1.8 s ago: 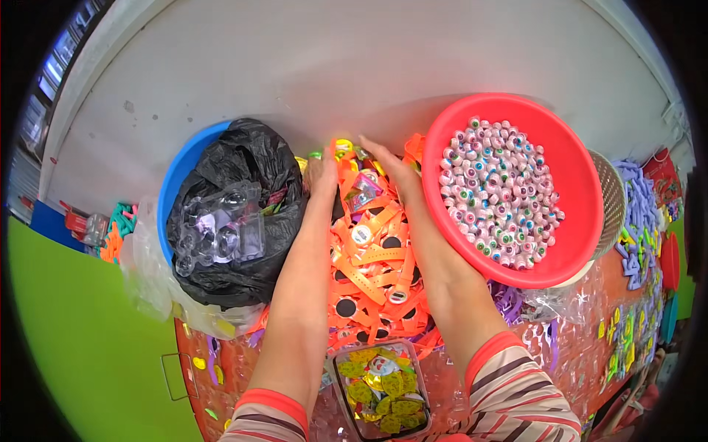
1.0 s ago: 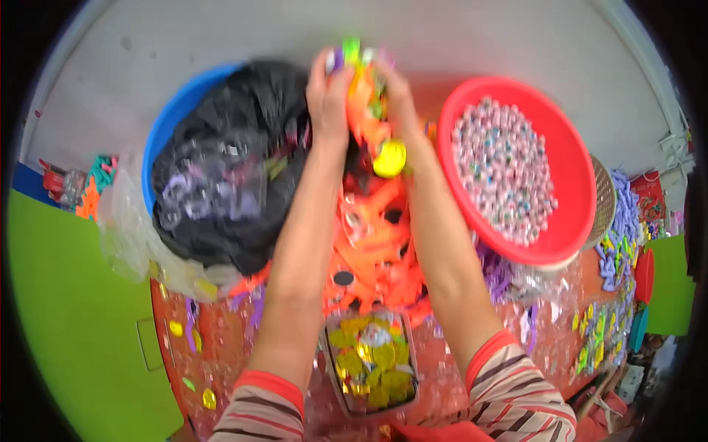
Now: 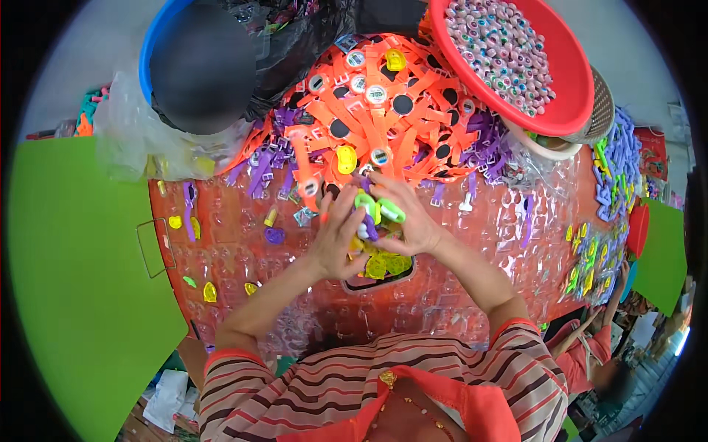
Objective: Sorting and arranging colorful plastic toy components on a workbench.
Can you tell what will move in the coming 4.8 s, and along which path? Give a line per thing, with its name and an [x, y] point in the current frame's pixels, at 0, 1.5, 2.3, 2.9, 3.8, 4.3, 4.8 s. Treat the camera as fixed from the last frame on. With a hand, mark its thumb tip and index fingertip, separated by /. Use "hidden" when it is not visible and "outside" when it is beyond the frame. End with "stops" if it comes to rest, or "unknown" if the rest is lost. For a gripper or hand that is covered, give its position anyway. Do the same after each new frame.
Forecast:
clear rectangular tub of toy parts: [379, 261] [379, 261] [379, 261] [379, 261] [363, 312] [343, 338] [251, 347]
orange toy watch: hidden hidden [351, 177] [341, 171] [326, 205] [320, 252] hidden
orange toy pacifier: hidden [387, 204] hidden hidden [388, 227] [399, 265] [320, 276]
left hand: [367, 254]/[363, 209] [351, 155]/[336, 151] [342, 128]/[357, 119] [332, 247]/[315, 225] [343, 305]/[323, 254] [338, 325]/[325, 279] [273, 336]/[258, 294]
right hand: [376, 243]/[373, 187] [399, 100]/[410, 98] [404, 108]/[411, 120] [408, 176]/[415, 163] [420, 226]/[419, 208] [297, 273]/[306, 260] [291, 254]/[274, 225]

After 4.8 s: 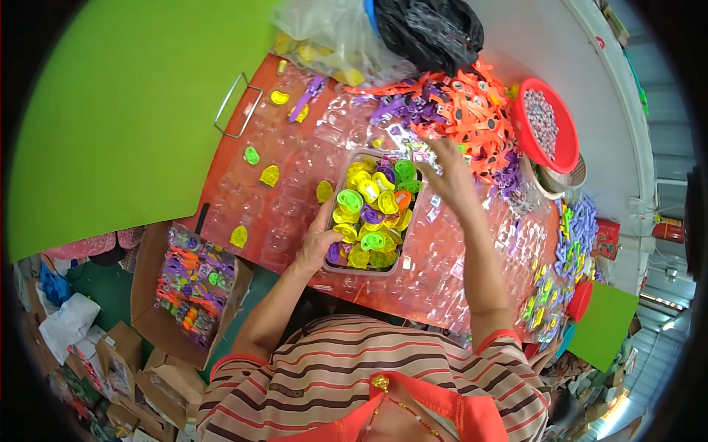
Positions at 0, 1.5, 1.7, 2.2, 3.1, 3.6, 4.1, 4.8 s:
clear rectangular tub of toy parts: [371, 213] [245, 306] [239, 304] [244, 301] [287, 270] [314, 277] [295, 292] [248, 319]
orange toy pacifier: [403, 200] [255, 282] [250, 280] [255, 276] hidden hidden [313, 271] [258, 295]
left hand: [341, 237]/[341, 193] [237, 335]/[221, 306] [233, 333]/[219, 305] [235, 329]/[221, 300] [272, 299]/[260, 263] [301, 303]/[292, 268] [277, 321]/[268, 288] [240, 345]/[226, 317]
right hand: [427, 159]/[433, 134] [237, 206]/[240, 209] [235, 207]/[241, 204] [257, 167]/[255, 157] [280, 244]/[270, 229] [315, 256]/[305, 244] [302, 257]/[294, 245] [283, 249]/[280, 232]

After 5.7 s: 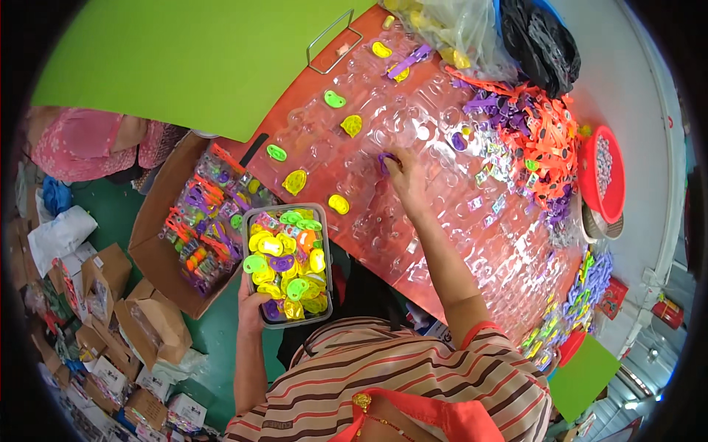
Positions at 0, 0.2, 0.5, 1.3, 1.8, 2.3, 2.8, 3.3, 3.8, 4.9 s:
clear rectangular tub of toy parts: [287, 265] [293, 266] [299, 263] [272, 262] [270, 262] [272, 263] [276, 262] [308, 254] [328, 242] [404, 179]
purple toy pacifier: [385, 162] [383, 145] [381, 138] stops
orange toy pacifier: [306, 240] [310, 239] [314, 236] [285, 234] [285, 235] [286, 235] [290, 233] [327, 226] [349, 213] hidden
left hand: [268, 296]/[259, 258] [278, 299]/[266, 261] [285, 298]/[270, 260] [261, 299]/[247, 263] [255, 297]/[243, 260] [257, 297]/[244, 260] [261, 296]/[248, 259] [289, 287]/[277, 246] [310, 277]/[296, 237] [378, 198]/[380, 160]
right hand: [388, 159]/[389, 152] [386, 142]/[387, 135] [389, 131]/[388, 122] [350, 214]/[338, 198] [353, 211]/[351, 203] [353, 213]/[348, 206] [356, 202]/[348, 189] [376, 145]/[386, 126] [383, 134]/[389, 135] [432, 152]/[431, 142]

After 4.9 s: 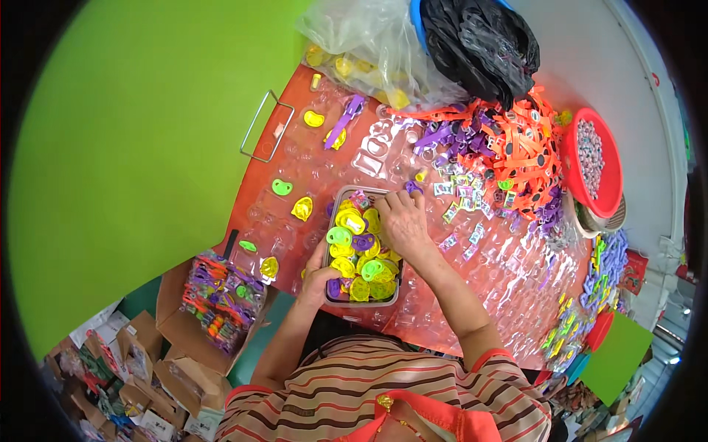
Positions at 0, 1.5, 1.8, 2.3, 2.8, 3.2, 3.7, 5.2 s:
clear rectangular tub of toy parts: [362, 246] [352, 249] [335, 262] [317, 266] [319, 269] [335, 283] [317, 312] [328, 323]
green toy pacifier: hidden [414, 200] [417, 199] [418, 207] [417, 202] [417, 210] [393, 236] [379, 244]
orange toy pacifier: hidden [377, 230] [361, 244] [342, 249] [344, 251] [356, 262] [329, 285] hidden
left hand: [338, 273]/[338, 231] [322, 269]/[327, 232] [308, 282]/[312, 245] [290, 291]/[293, 254] [291, 294]/[296, 256] [312, 310]/[310, 271] [309, 346]/[291, 305] [309, 348]/[301, 312]
right hand: [385, 213]/[381, 204] [418, 200]/[416, 198] [422, 196]/[422, 194] [420, 203]/[421, 196] [422, 201]/[420, 189] [422, 208]/[418, 199] [399, 231]/[396, 223] [323, 305]/[320, 296]

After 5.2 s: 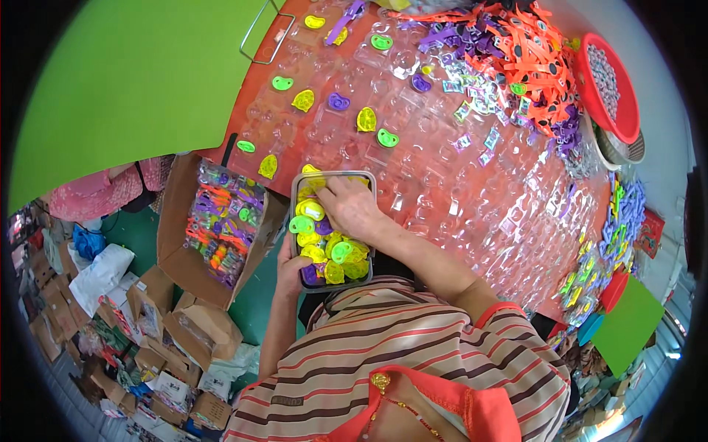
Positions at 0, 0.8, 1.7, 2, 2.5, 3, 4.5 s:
clear rectangular tub of toy parts: [332, 231] [325, 244] [278, 244] [289, 240] [291, 236] [311, 238] [301, 247]
translucent yellow shield-shaped piece: hidden hidden [384, 228] [400, 241] [394, 219] hidden hidden
orange toy pacifier: hidden [347, 219] [292, 198] [311, 196] [317, 194] [339, 200] [361, 209]
left hand: [310, 261]/[302, 220] [303, 272]/[298, 234] [263, 276]/[251, 239] [269, 268]/[265, 231] [268, 262]/[267, 225] [282, 260]/[284, 223] [273, 268]/[274, 234]
right hand: [325, 202]/[321, 192] [353, 213]/[348, 205] [387, 218]/[389, 214] [402, 234]/[405, 231] [401, 213]/[404, 209] [347, 219]/[344, 207] [362, 207]/[355, 199]

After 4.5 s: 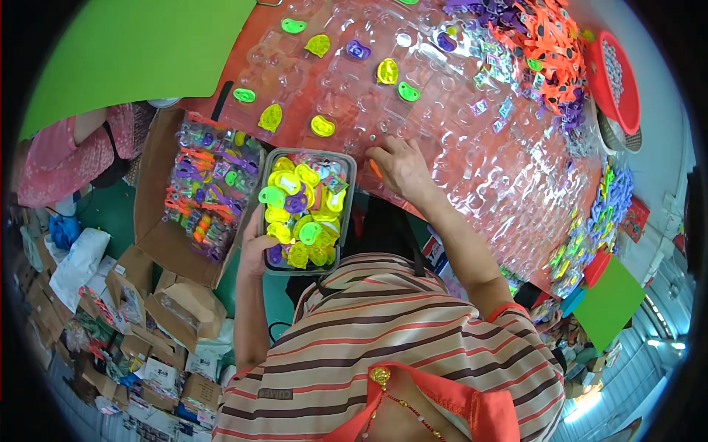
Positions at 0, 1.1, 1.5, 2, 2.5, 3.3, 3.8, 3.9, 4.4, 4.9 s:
clear rectangular tub of toy parts: [305, 211] [321, 206] [306, 212] [320, 220] [320, 226] [347, 233] [344, 239] [346, 236] [344, 229] [361, 215]
yellow toy pacifier: hidden [343, 191] [398, 159] [388, 114] [418, 68] [404, 19] [415, 37] [428, 65] [483, 75] [483, 108]
left hand: [274, 237]/[271, 197] [286, 233]/[286, 190] [284, 244]/[277, 202] [309, 258]/[288, 214] [316, 270]/[291, 225] [349, 279]/[318, 234] [348, 283]/[316, 237] [348, 280]/[318, 233] [344, 271]/[315, 225] [358, 256]/[332, 208]
right hand: [377, 166]/[370, 157] [350, 203]/[342, 179] [394, 165]/[395, 156] [393, 119]/[389, 109] [421, 73]/[422, 68] [409, 28]/[409, 22] [424, 54]/[424, 46] [436, 78]/[436, 69] [485, 87]/[488, 81] [486, 120]/[488, 112]

